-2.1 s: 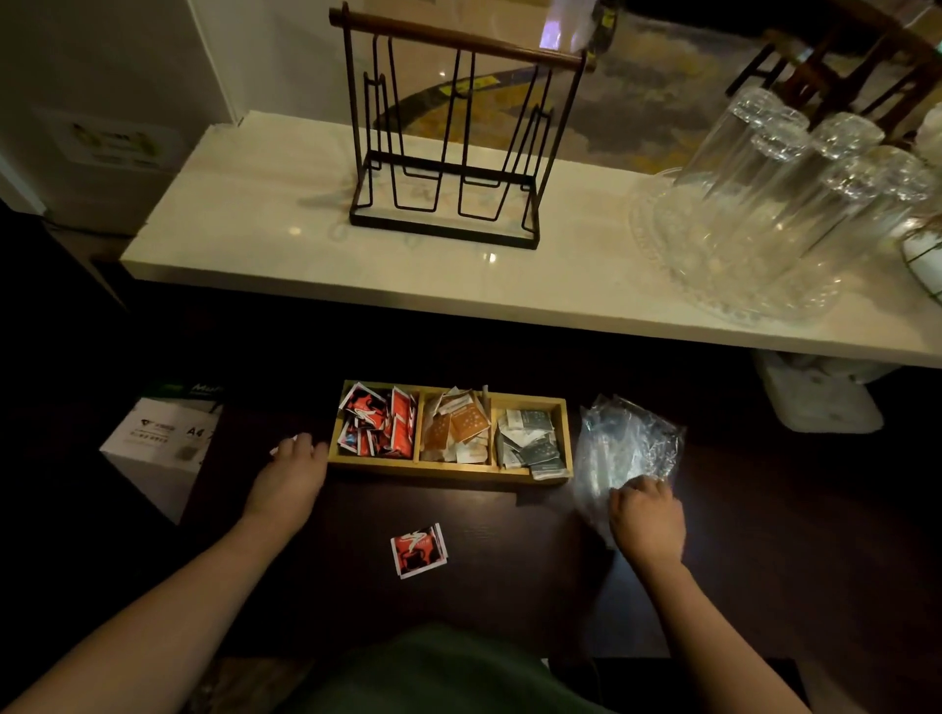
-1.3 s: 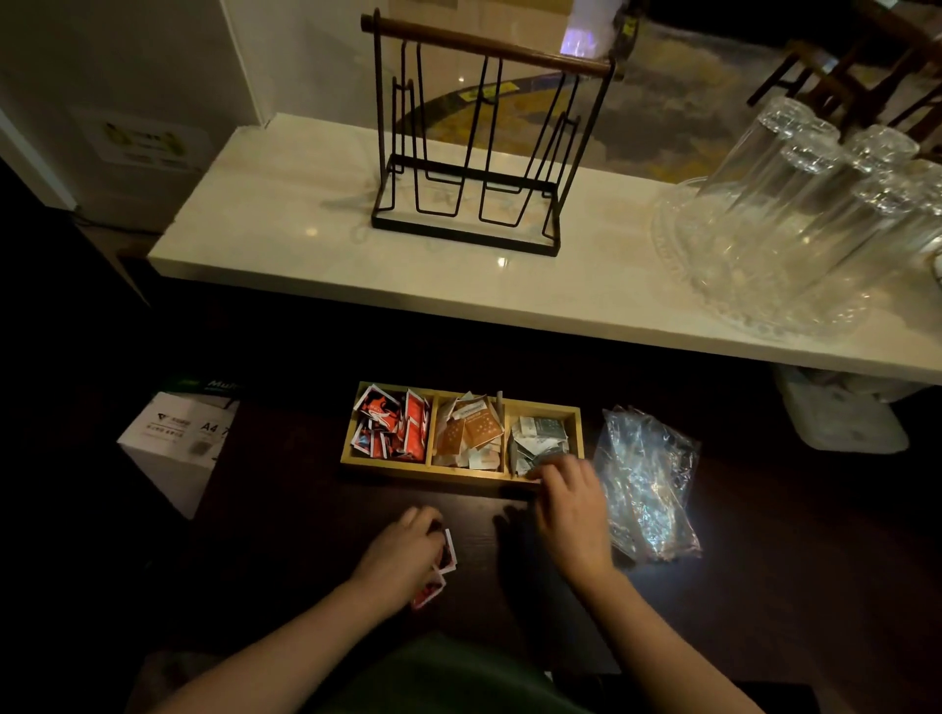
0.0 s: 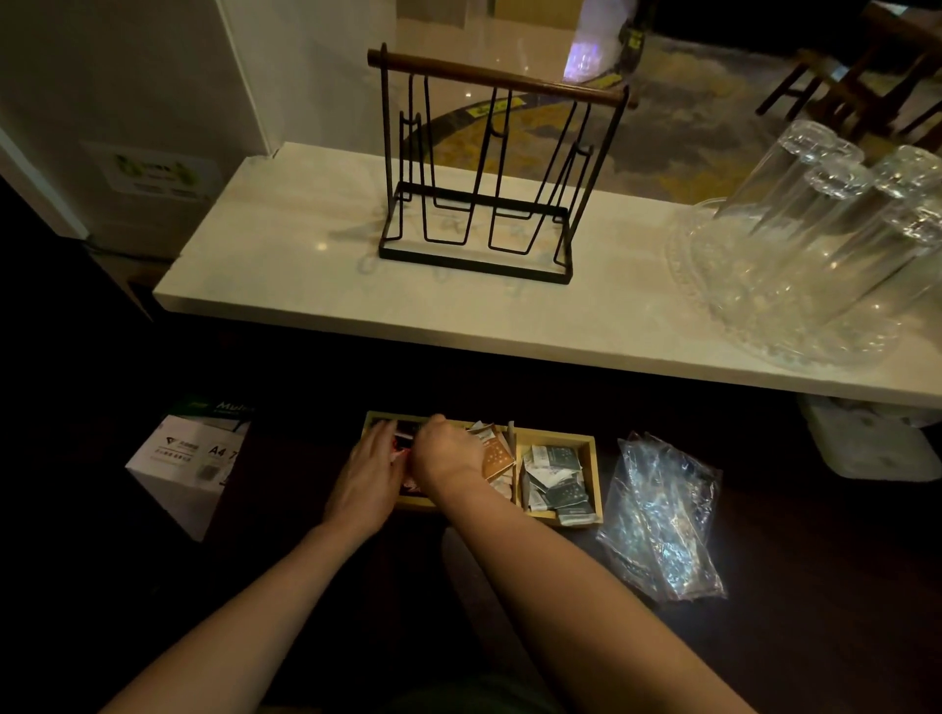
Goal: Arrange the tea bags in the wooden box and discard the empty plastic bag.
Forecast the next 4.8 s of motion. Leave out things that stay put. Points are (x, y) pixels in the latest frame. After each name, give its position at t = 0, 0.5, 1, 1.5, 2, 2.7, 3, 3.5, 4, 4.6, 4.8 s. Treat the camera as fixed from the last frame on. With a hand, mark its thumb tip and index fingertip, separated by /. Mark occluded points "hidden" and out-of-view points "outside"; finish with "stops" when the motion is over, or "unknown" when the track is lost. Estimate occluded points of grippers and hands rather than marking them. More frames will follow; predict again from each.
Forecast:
left hand: (400, 449)/(392, 418) (393, 450)/(389, 417) (497, 487)/(498, 431) (491, 487)/(497, 438) (484, 480)/(490, 434) (496, 507)/(522, 462) (494, 510)/(514, 462) (516, 486)/(548, 443) (477, 497)/(507, 483) (533, 511)/(540, 452) (523, 501)/(535, 448)
right hand: (427, 443)/(435, 425) (490, 406)/(495, 395) (507, 452)/(510, 444) (524, 437)/(533, 427) (491, 471)/(502, 447) (524, 481)/(539, 482) (547, 474)/(563, 467) (537, 483)/(541, 466) (559, 478)/(560, 456) (532, 482)/(532, 459) (632, 468)/(643, 450)

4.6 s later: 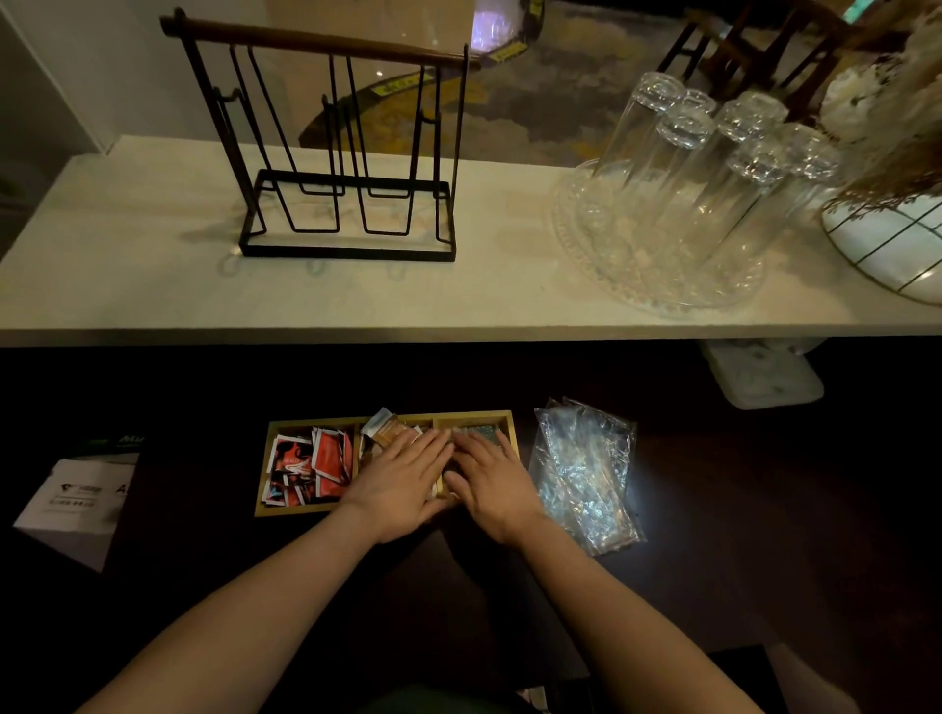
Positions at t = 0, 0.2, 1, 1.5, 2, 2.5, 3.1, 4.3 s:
clear plastic bags: (587, 474) (595, 471) (591, 466) (568, 446) (577, 450) (489, 457) (397, 462) (390, 482)
left hand: (451, 496)/(454, 435) (439, 487)/(447, 432) (433, 474)/(435, 431) (498, 526)/(523, 481) (495, 510)/(504, 460) (438, 408)/(456, 414) (358, 438)/(353, 430) (352, 437)/(339, 419)
right hand: (445, 467)/(449, 443) (546, 435)/(556, 416) (566, 477)/(563, 443) (577, 450)/(568, 426) (589, 461)/(584, 427) (511, 452)/(503, 419) (432, 425)/(409, 438) (410, 470)/(401, 446)

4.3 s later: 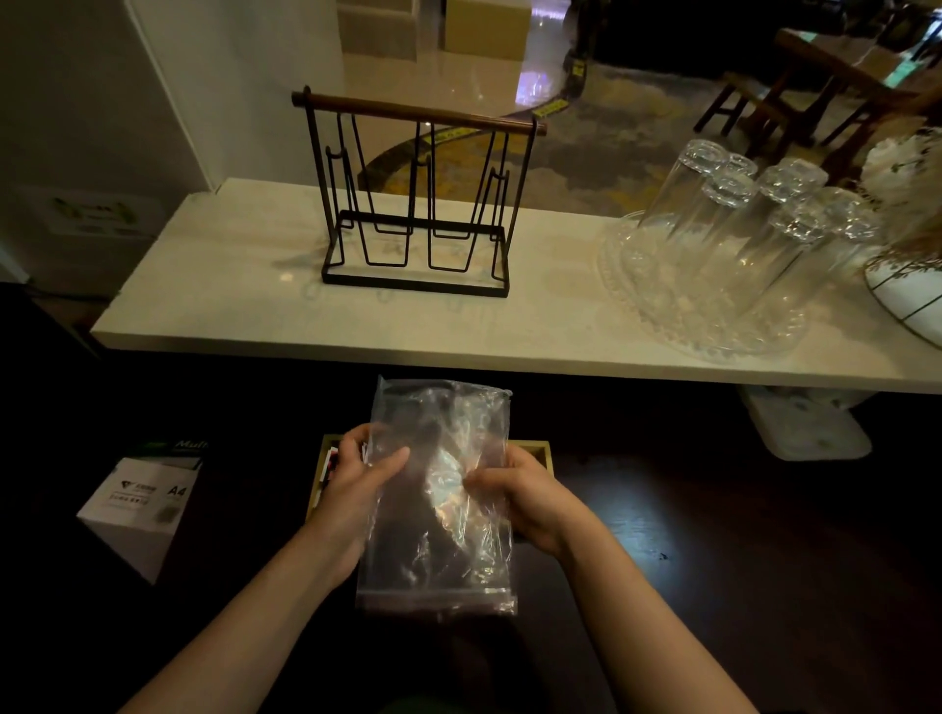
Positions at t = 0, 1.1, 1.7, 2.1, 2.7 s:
clear plastic bags: (439, 496) (427, 522) (402, 506) (381, 452) (608, 611)
left hand: (411, 450)/(399, 432) (401, 496)/(400, 479) (361, 540)/(369, 533) (379, 517)/(367, 477) (530, 594)/(543, 567)
right hand: (460, 486)/(453, 462) (478, 484)/(469, 515) (446, 453)/(438, 428) (369, 503)/(361, 512) (575, 665)/(567, 662)

